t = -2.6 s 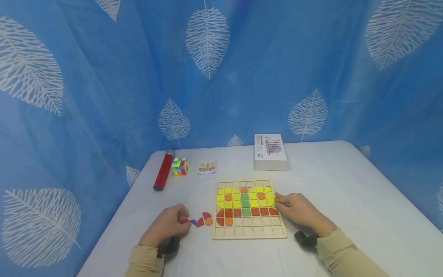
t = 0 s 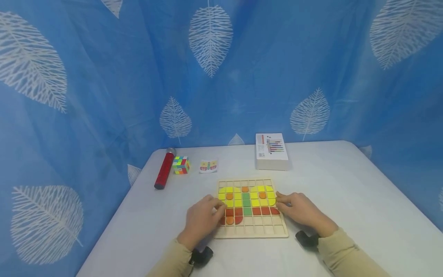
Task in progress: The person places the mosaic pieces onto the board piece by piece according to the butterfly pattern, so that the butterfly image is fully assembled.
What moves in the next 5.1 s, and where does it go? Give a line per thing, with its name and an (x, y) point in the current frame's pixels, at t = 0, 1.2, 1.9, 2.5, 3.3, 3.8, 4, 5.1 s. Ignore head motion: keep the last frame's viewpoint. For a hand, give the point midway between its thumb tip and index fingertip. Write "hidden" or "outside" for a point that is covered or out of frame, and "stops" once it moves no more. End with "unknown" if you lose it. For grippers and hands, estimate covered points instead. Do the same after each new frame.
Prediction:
red quarter-circle mosaic piece: (207, 214) (207, 214) (207, 214) (208, 213) (208, 212) hidden hidden (256, 217)
left hand: (225, 210) (238, 219) (251, 231) (238, 217) (215, 211) (252, 222) (254, 222) (261, 217)

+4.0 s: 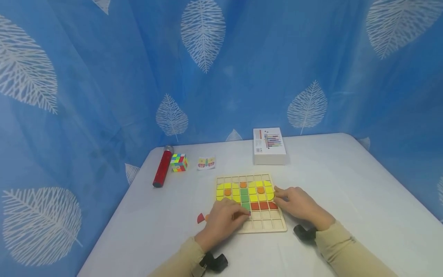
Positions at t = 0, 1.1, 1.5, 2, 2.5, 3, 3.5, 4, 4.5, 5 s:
orange round mosaic piece: (207, 218) (207, 218) (207, 218) (207, 218) (207, 218) (207, 218) (207, 218) (209, 212) (266, 216) (265, 214)
left hand: (251, 218) (259, 213) (259, 214) (258, 214) (261, 225) (260, 221) (211, 210) (216, 213) (269, 219) (233, 204)

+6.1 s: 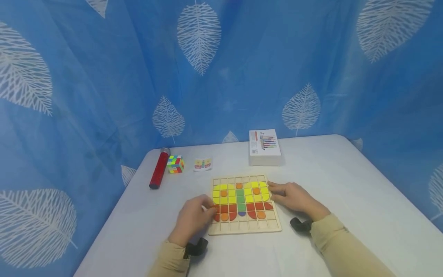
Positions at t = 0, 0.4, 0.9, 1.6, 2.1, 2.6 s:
red quarter-circle mosaic piece: (215, 209) (267, 210) (270, 213) stops
left hand: (219, 212) (268, 214) (272, 216) (278, 225) (276, 229) (274, 226)

